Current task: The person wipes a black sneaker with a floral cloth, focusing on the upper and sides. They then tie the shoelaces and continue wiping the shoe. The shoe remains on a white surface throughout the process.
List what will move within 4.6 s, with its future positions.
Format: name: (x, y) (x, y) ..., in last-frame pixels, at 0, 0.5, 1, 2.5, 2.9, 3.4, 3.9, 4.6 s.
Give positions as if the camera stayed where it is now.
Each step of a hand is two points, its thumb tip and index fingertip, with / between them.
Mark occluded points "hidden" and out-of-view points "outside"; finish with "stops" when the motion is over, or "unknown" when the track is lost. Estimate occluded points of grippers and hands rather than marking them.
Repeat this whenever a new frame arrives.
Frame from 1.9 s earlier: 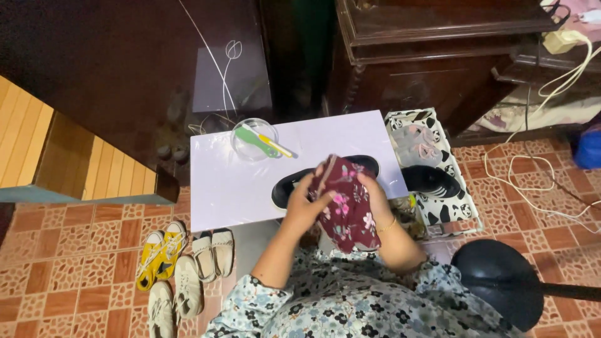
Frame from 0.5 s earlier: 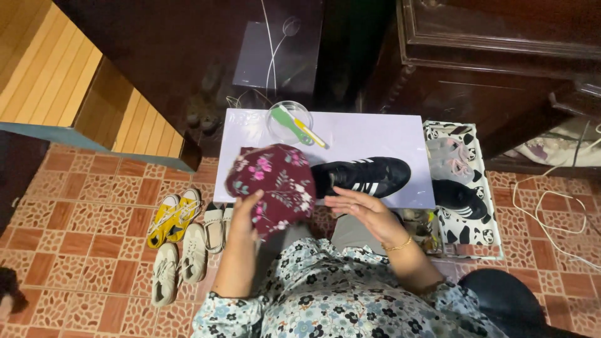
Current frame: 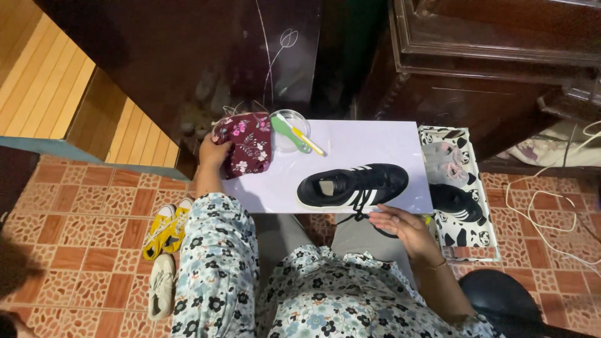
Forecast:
black sneaker with white stripes: (353, 187) (353, 187) (366, 176) (370, 176) (376, 172) (394, 162) (368, 183) (366, 187)
left hand: (231, 142)/(217, 133) (271, 150)/(256, 127) (334, 201)/(326, 184) (351, 193)/(351, 178) (338, 178)/(340, 178) (249, 176)/(257, 186) (281, 203)/(262, 185) (346, 171)/(346, 174)
right hand: (393, 217)/(378, 203) (378, 212)/(375, 202) (358, 192)/(366, 189) (401, 180)/(402, 181) (428, 183)/(432, 179) (473, 155)/(473, 157) (381, 190)/(378, 194) (372, 172)/(371, 166)

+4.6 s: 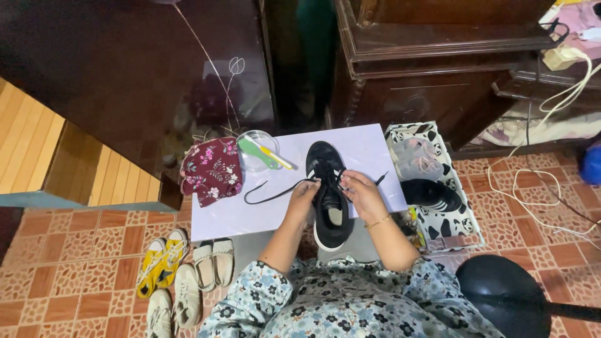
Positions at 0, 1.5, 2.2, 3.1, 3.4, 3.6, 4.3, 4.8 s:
left hand: (319, 180)/(321, 182) (324, 191)/(331, 181) (296, 177)/(298, 165) (347, 197)/(336, 172) (348, 176)/(351, 176) (338, 162)/(347, 168) (345, 143)/(355, 152) (326, 170)/(319, 178)
right hand: (345, 177)/(344, 171) (339, 189)/(334, 187) (356, 173)/(352, 173) (383, 92)/(377, 83) (364, 80)/(360, 69) (336, 102)/(338, 80) (329, 183)/(325, 174) (334, 167)/(334, 170)

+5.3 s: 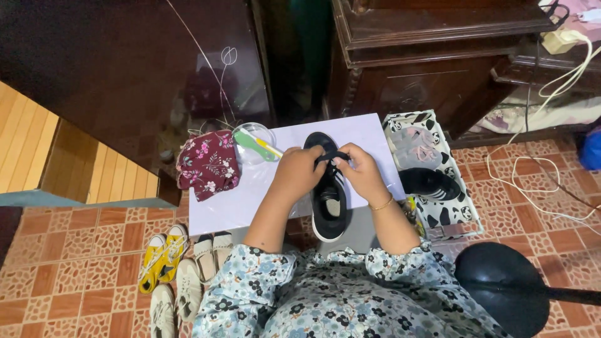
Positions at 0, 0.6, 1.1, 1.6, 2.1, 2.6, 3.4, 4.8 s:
maroon floral cloth: (208, 163) (208, 163) (208, 163) (208, 163) (208, 163) (209, 155) (279, 213) (351, 196)
left hand: (322, 162)/(322, 153) (322, 137)/(326, 147) (295, 174)/(300, 177) (352, 241)/(349, 211) (308, 233)/(310, 215) (250, 182)/(224, 159) (244, 226)/(239, 219) (301, 206)/(278, 183)
right hand: (334, 158)/(334, 158) (318, 164)/(318, 162) (334, 168)/(335, 164) (328, 182)/(324, 158) (324, 188)/(329, 171) (324, 198)/(331, 182) (318, 249)/(321, 183) (338, 157)/(343, 158)

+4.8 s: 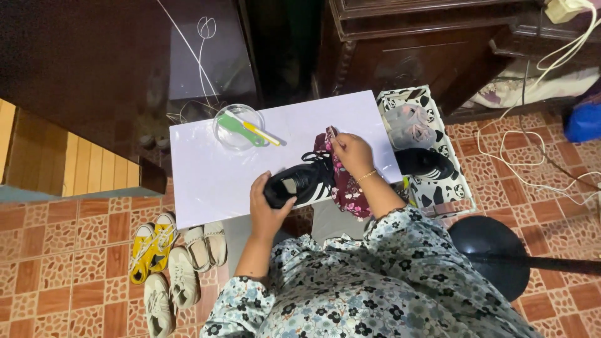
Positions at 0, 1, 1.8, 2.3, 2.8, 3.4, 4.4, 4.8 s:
maroon floral cloth: (345, 183) (356, 178) stops
right hand: (331, 142)/(335, 143) (357, 144)/(362, 136) (364, 144)/(369, 137) (367, 143)/(369, 137) stops

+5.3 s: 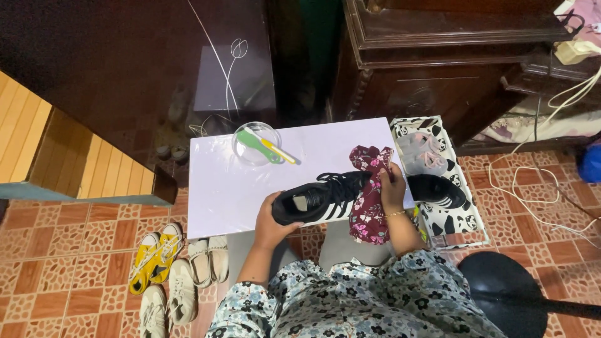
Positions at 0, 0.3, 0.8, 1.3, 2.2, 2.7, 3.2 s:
maroon floral cloth: (370, 196) (370, 197) (370, 197) (391, 172) (359, 183) (354, 186) (358, 177)
black sneaker with white stripes: (325, 196) (325, 197) (325, 197) (329, 185) (326, 184) stops
left hand: (303, 225)/(280, 192) (303, 225)/(280, 192) (303, 224)/(280, 192) (308, 210)/(281, 183) stops
right hand: (382, 168)/(384, 160) (382, 166)/(385, 160) (381, 167)/(385, 160) (413, 151)/(448, 136) (359, 149)/(363, 150) (340, 157)/(344, 149) (365, 143)/(365, 128)

